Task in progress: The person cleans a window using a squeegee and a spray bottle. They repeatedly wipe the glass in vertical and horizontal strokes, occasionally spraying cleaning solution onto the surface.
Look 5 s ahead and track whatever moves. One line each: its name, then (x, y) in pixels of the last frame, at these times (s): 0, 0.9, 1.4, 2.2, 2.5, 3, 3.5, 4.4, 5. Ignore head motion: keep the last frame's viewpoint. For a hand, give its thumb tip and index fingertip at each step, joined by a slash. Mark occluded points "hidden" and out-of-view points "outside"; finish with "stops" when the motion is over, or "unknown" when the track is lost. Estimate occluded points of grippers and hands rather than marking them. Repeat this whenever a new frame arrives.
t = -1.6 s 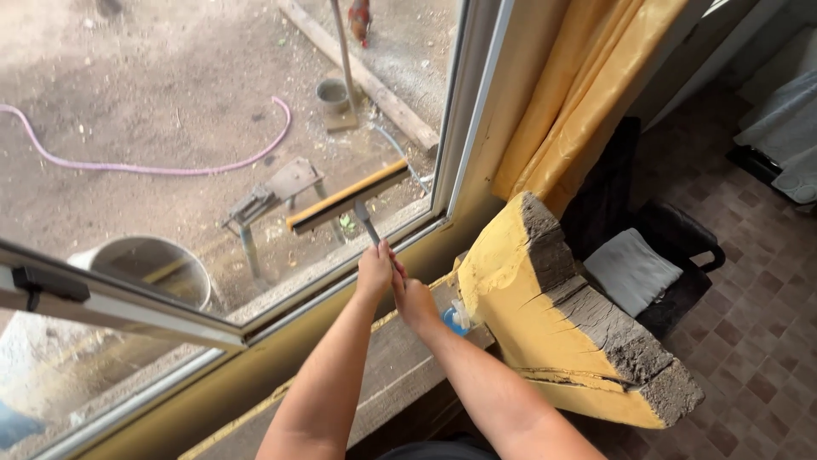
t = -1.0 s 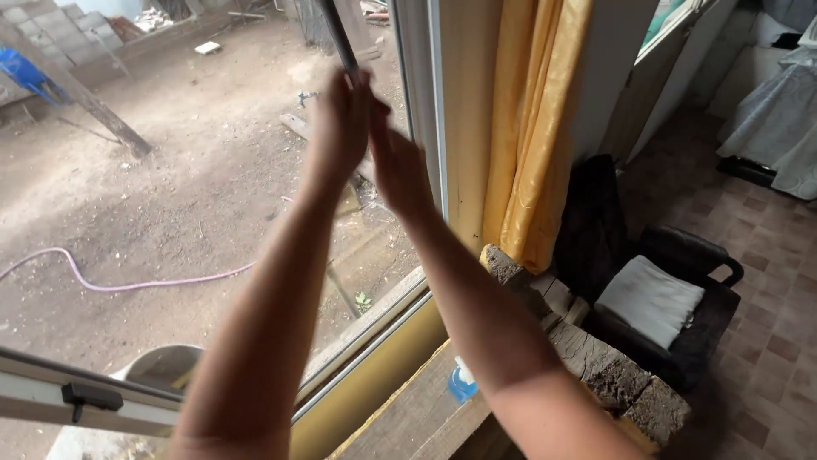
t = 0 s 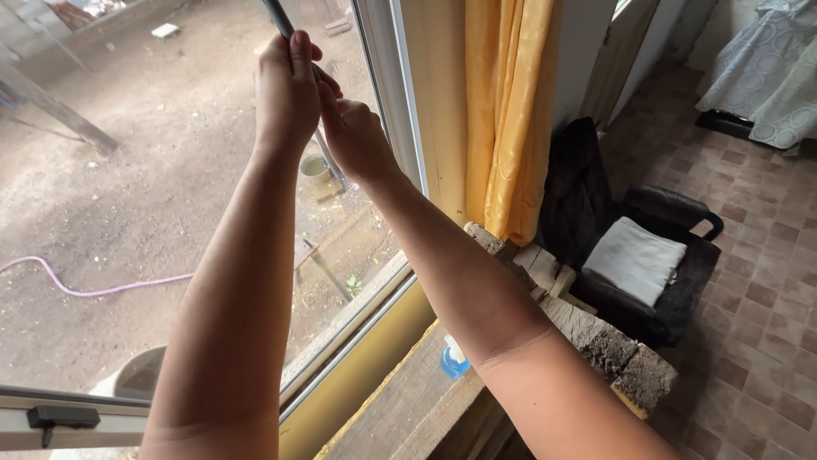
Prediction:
squeegee with yellow sponge and grey handle: (277, 15) (304, 91) (334, 148) (364, 206) (369, 223) (369, 243) (370, 248) (414, 220) (391, 231)
left hand: (297, 32)/(317, 57) (347, 149)/(358, 167) (368, 192)/(378, 206) (393, 237)/(402, 250) (400, 251)/(410, 264) (403, 269)/(412, 281) (397, 274)/(403, 287) (391, 320)/(391, 323) (364, 322)/(369, 337)
right hand: (318, 86)/(338, 136) (351, 180)/(353, 216) (376, 212)/(377, 244) (392, 258)/(403, 279) (401, 271)/(413, 292) (388, 286)/(408, 310) (392, 305)/(400, 314) (399, 259)/(392, 276) (372, 261)/(369, 271)

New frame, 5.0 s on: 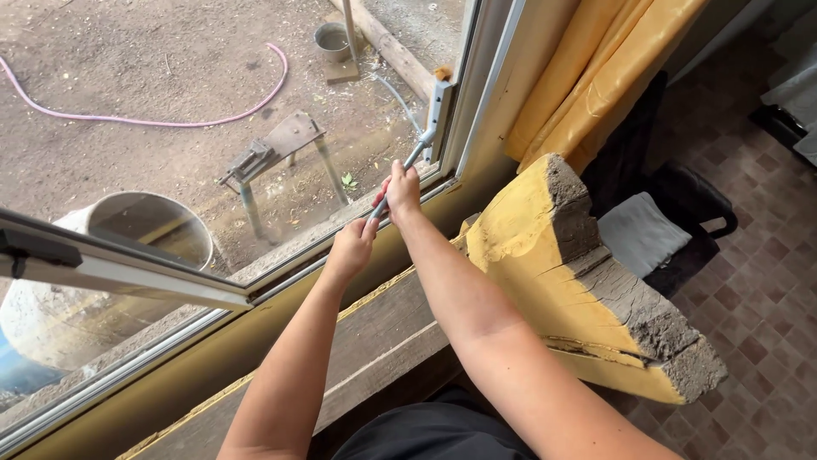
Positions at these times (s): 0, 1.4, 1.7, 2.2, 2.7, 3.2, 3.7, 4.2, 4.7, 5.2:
squeegee with yellow sponge and grey handle: (430, 130) (242, 253) (216, 274) (254, 274) (429, 190) (442, 159) (420, 168) (372, 199) (322, 232) (274, 265)
left hand: (377, 222)/(377, 238) (215, 379)/(229, 400) (205, 402)/(221, 420) (258, 396)/(272, 412) (370, 294)/(373, 276) (390, 255)/(394, 243) (375, 262)/(377, 264) (339, 299)/(339, 311) (300, 341)/(303, 354) (271, 379)/(280, 391)
right hand: (399, 159)/(391, 169) (217, 299)/(214, 310) (197, 322)/(197, 336) (247, 317)/(244, 329) (415, 213)/(398, 221) (431, 179)/(421, 187) (407, 191)/(393, 200) (361, 224)/(348, 234) (312, 260)/(301, 269) (271, 291)/(262, 302)

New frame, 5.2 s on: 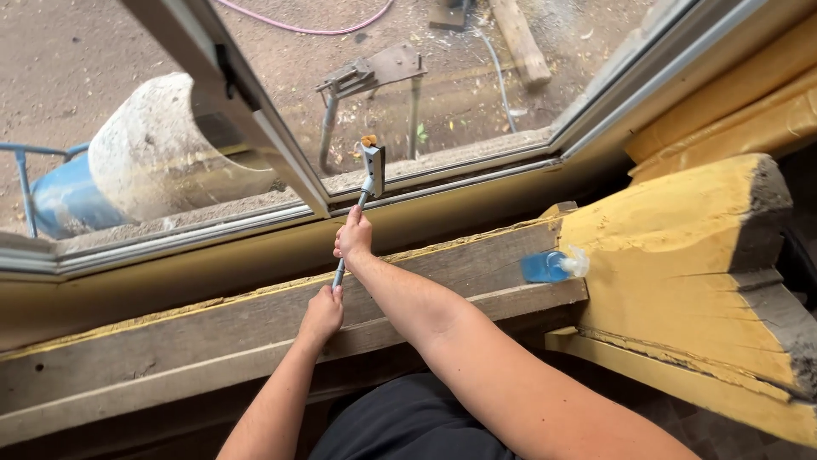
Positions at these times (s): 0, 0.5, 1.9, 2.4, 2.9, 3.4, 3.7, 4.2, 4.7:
squeegee with yellow sponge and grey handle: (369, 181) (341, 192) (391, 129) (431, 71) hidden outside outside outside outside
left hand: (338, 287)/(338, 301) (321, 298)/(321, 314) (377, 242)/(381, 260) (449, 163)/(462, 153) unknown
right hand: (358, 206)/(345, 213) (333, 216)/(321, 231) (408, 215)/(375, 192) (444, 245)/(436, 260) outside outside outside outside outside/(380, 45)

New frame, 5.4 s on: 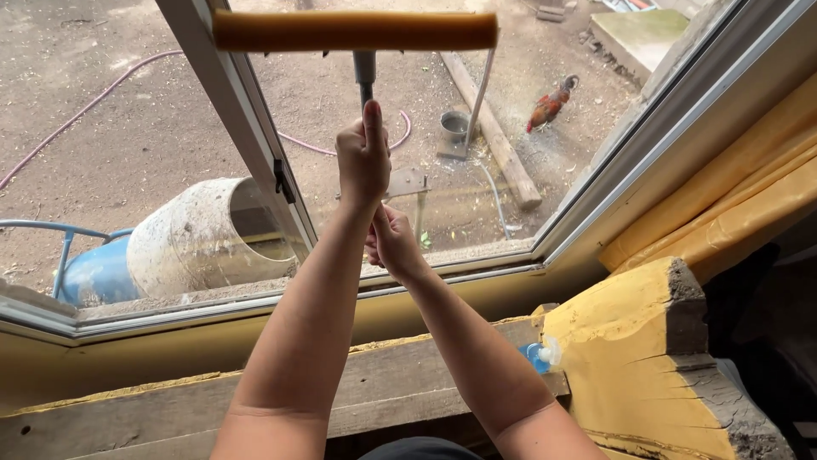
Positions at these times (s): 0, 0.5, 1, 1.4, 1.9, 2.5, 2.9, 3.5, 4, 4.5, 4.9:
squeegee with yellow sponge and grey handle: (364, 61) (368, 136) (372, 178) (375, 196) (374, 222) (374, 244) (388, 233) outside outside outside (495, 37)
left hand: (372, 106)/(386, 152) (375, 163)/(387, 200) (379, 199)/(391, 230) (381, 215)/(390, 243) (379, 237)/(387, 263) (380, 254)/(389, 282) (395, 253)/(405, 278) outside outside outside/(541, 26) (502, 97)/(498, 129)
right hand: (373, 196)/(369, 227) (378, 236)/(375, 260) (384, 258)/(380, 281) (386, 272)/(382, 294) (379, 288)/(377, 309) (381, 306)/(380, 331) (399, 308)/(400, 330) (579, 13)/(544, 75) outside/(557, 26) (514, 89)/(499, 131) (478, 168)/(470, 202)

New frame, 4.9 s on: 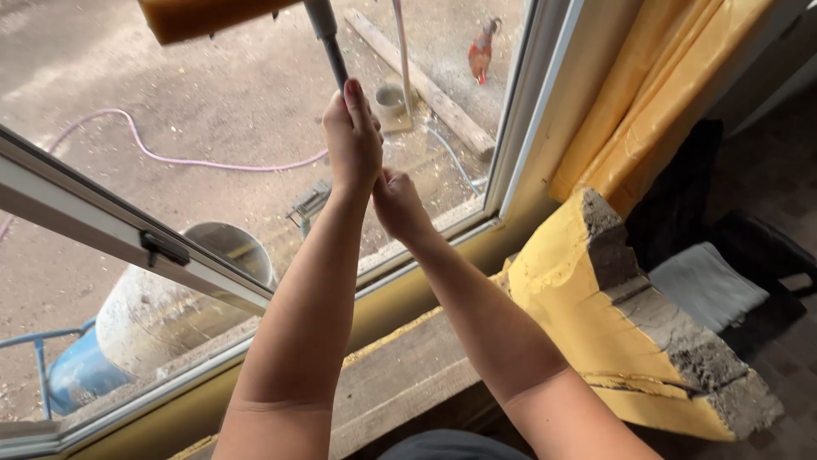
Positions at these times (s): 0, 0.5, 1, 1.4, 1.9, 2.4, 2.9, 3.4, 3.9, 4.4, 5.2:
squeegee with yellow sponge and grey handle: (322, 20) (362, 143) (377, 197) (381, 212) (399, 192) outside outside outside (453, 2) (456, 82) (460, 142)
left hand: (351, 84)/(368, 117) (379, 177)/(390, 202) (394, 220)/(406, 243) (398, 234)/(412, 256) (421, 228)/(433, 263) outside outside outside (469, 73)/(467, 97) (473, 133)/(472, 152) (479, 177)/(479, 196)
right hand: (367, 161)/(375, 197) (393, 226)/(387, 255) (404, 261)/(403, 287) (408, 275)/(412, 303) (424, 269)/(421, 297) outside/(483, 52) outside outside/(476, 64) (458, 119)/(456, 156) (462, 172)/(456, 203) (474, 211)/(471, 237)

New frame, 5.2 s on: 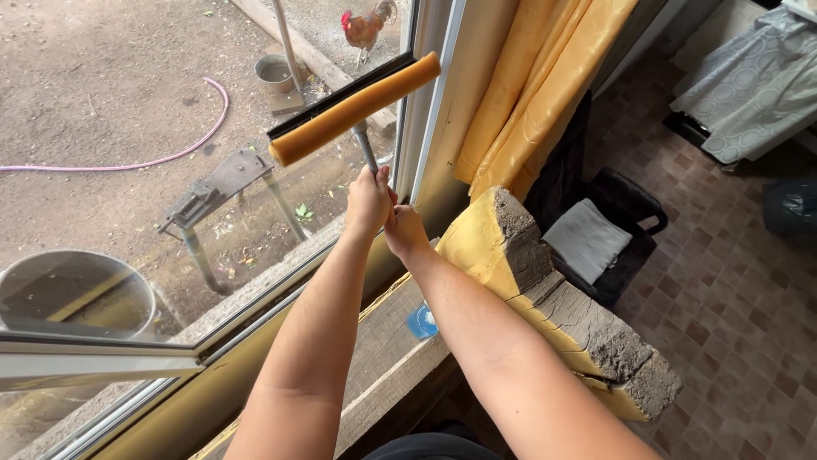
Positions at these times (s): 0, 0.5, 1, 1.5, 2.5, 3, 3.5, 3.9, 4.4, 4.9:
squeegee with yellow sponge and grey handle: (359, 125) (361, 142) (360, 153) (405, 136) (416, 105) (415, 102) (368, 136) (283, 198) (184, 267) (96, 323)
left hand: (385, 166)/(389, 186) (388, 182)/(393, 201) (392, 198)/(395, 214) (371, 221)/(363, 194) (336, 214)/(328, 217) (347, 214)/(339, 218) (302, 263)/(299, 265) (215, 347)/(219, 344) (115, 451)/(126, 451) outside
right hand: (384, 201)/(385, 229) (384, 211)/(387, 241) (386, 218)/(388, 249) (368, 218)/(363, 218) (392, 114)/(382, 126) (392, 114)/(382, 127) (347, 150)/(341, 162) (242, 215)/(243, 239) (151, 287)/(156, 309) (93, 334)/(93, 367)

